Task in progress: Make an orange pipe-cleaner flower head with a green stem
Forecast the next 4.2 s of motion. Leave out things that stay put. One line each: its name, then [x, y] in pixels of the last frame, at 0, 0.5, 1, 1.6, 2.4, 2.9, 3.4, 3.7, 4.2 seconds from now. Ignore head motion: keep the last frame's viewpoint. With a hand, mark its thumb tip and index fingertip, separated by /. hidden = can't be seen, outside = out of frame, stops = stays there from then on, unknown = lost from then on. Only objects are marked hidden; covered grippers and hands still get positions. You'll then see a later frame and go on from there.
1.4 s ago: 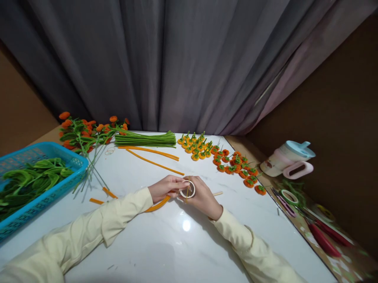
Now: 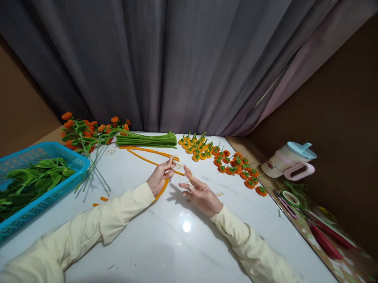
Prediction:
white tape roll: [177, 167] [185, 165] [191, 173] [188, 178] stops
pair of orange pipe cleaners: [157, 197] hidden hidden [122, 190] [135, 180] [135, 181] stops
left hand: [177, 162]/[175, 164] [184, 166]/[185, 166] [186, 179]/[196, 176] [179, 182]/[192, 185] [183, 187]/[189, 190] [183, 186]/[189, 183] [184, 186]/[188, 185] [184, 185]/[189, 184] [183, 186]/[188, 187]
right hand: [190, 188]/[184, 175] [193, 186]/[195, 162] [192, 179]/[193, 164] [188, 181]/[185, 171] [190, 182]/[187, 173] [191, 182]/[188, 170] [191, 181]/[190, 172] [193, 180]/[193, 172] [196, 178]/[195, 173]

